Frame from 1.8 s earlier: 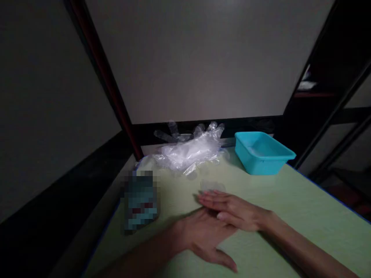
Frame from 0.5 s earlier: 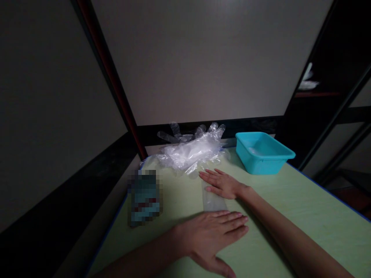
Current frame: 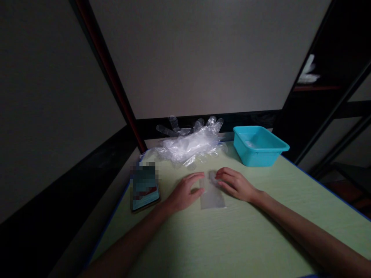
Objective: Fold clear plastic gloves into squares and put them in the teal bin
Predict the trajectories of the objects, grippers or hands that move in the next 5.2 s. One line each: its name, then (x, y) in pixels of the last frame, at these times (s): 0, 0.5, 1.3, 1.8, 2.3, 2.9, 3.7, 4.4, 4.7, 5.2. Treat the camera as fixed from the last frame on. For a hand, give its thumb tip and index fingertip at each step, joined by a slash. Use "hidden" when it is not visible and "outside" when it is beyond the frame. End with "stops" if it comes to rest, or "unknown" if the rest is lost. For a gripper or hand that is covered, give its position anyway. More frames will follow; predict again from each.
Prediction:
folded clear plastic glove: (212, 192) (213, 190) (214, 190) (214, 182) (214, 181) (211, 178) (211, 179) (207, 179) (207, 179) (211, 183)
left hand: (204, 187)/(207, 176) (212, 208)/(213, 178) (210, 207)/(214, 192) (213, 213)/(214, 192) (205, 184)/(203, 188) (202, 181)/(200, 168) (202, 182)/(197, 167) (201, 182)/(199, 167) (203, 181)/(199, 168) (212, 196)/(215, 176)
right hand: (221, 183)/(215, 182) (226, 209)/(228, 207) (226, 205)/(226, 208) (227, 192)/(225, 195) (221, 185)/(222, 181) (219, 175)/(216, 169) (220, 175)/(215, 166) unknown

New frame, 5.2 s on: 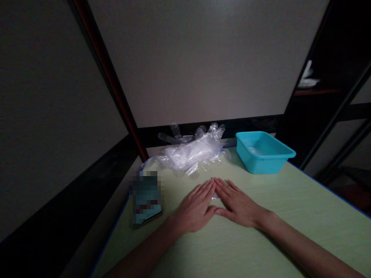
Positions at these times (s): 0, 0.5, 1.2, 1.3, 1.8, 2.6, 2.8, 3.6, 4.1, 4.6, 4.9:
folded clear plastic glove: (215, 194) (214, 192) (217, 189) (217, 189) (212, 190) (218, 187) (219, 189) (218, 193) (218, 193) (217, 190) (216, 188)
left hand: (217, 208)/(219, 186) (217, 211)/(217, 188) (212, 205)/(212, 183) (213, 205)/(213, 184) (212, 203)/(214, 185) (215, 191)/(210, 195) (217, 192)/(213, 195) (210, 182)/(209, 191) (210, 182)/(208, 191) (215, 188)/(213, 189) (213, 187)/(211, 189)

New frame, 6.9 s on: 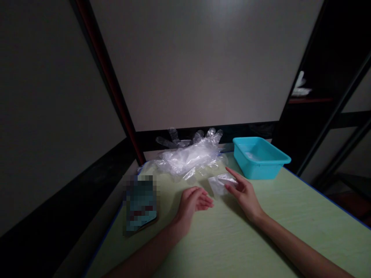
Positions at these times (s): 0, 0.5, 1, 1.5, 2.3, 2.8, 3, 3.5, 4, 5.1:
folded clear plastic glove: (221, 185) (213, 204) (215, 202) (216, 207) (213, 200) (213, 201) (213, 200) (216, 197) (218, 195) (219, 192)
left hand: (206, 188)/(208, 195) (210, 195)/(214, 191) (208, 192)/(216, 189) (210, 194)/(217, 193) (216, 206)/(217, 196) (217, 211)/(219, 197) (217, 211)/(219, 198) (217, 210)/(221, 201) (219, 208)/(225, 204) (220, 207)/(227, 206)
right hand: (225, 185)/(225, 168) (225, 212)/(205, 195) (222, 186)/(214, 179) (219, 195)/(211, 190) (219, 195)/(211, 185) (218, 199)/(209, 191) (218, 198)/(210, 191) (219, 198)/(213, 187) (219, 197)/(215, 185) (220, 194)/(216, 182)

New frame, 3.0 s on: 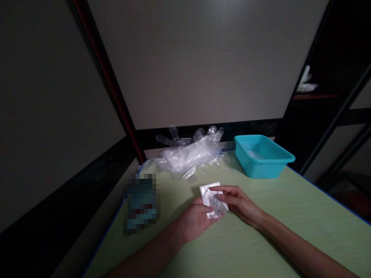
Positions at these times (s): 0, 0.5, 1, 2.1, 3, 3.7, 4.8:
folded clear plastic glove: (213, 200) (216, 197) (219, 194) (219, 191) (220, 190) (218, 189) (220, 186)
left hand: (217, 211)/(219, 198) (218, 210)/(222, 200) (219, 208)/(225, 204) (220, 207)/(228, 206) (221, 207)/(230, 209) (225, 206)/(231, 212) (227, 215)/(232, 218)
right hand: (218, 198)/(210, 191) (219, 197)/(214, 186) (219, 196)/(215, 184) (221, 194)/(217, 181) (222, 194)/(219, 180) (220, 196)/(217, 180) (221, 192)/(220, 176)

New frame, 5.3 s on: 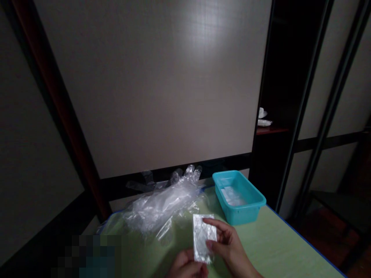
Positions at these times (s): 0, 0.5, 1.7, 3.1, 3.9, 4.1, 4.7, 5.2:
folded clear plastic glove: (205, 238) (244, 204) (227, 225) (224, 224) (223, 223) (228, 199) stops
teal plastic bin: (238, 197) (238, 194) (247, 246) (246, 246) (244, 245) (244, 244) (244, 243) (240, 235)
right hand: (205, 247)/(203, 224) (246, 206)/(243, 191) (231, 226)/(218, 217) (233, 227)/(223, 209) (231, 230)/(226, 215) (234, 227)/(229, 216) (235, 220)/(227, 213) (276, 212)/(263, 205)

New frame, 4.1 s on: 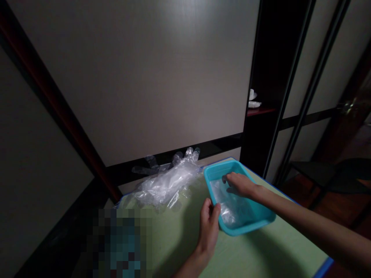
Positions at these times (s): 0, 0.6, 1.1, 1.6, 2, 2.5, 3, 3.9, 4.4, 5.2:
teal plastic bin: (238, 198) (237, 197) (235, 192) (234, 177) (230, 172) stops
clear plastic glove: hidden hidden hidden hidden hidden hidden hidden (178, 184) (175, 183) (195, 203)
left hand: (220, 203)/(218, 208) (220, 203)/(218, 206) (218, 199)/(216, 205) (224, 177)/(220, 182) (222, 171)/(219, 178) (223, 172)/(220, 178) (202, 206)/(200, 205) (200, 216)/(198, 216) (200, 214)/(198, 215) (195, 225)/(187, 209)
right hand: (229, 190)/(225, 183) (230, 185)/(224, 182) (261, 173)/(251, 171) (256, 168)/(243, 167) (248, 164)/(238, 165) (251, 163)/(242, 166) (246, 174)/(240, 171) (181, 188)/(181, 190) (180, 177)/(179, 179) (205, 225)/(201, 226)

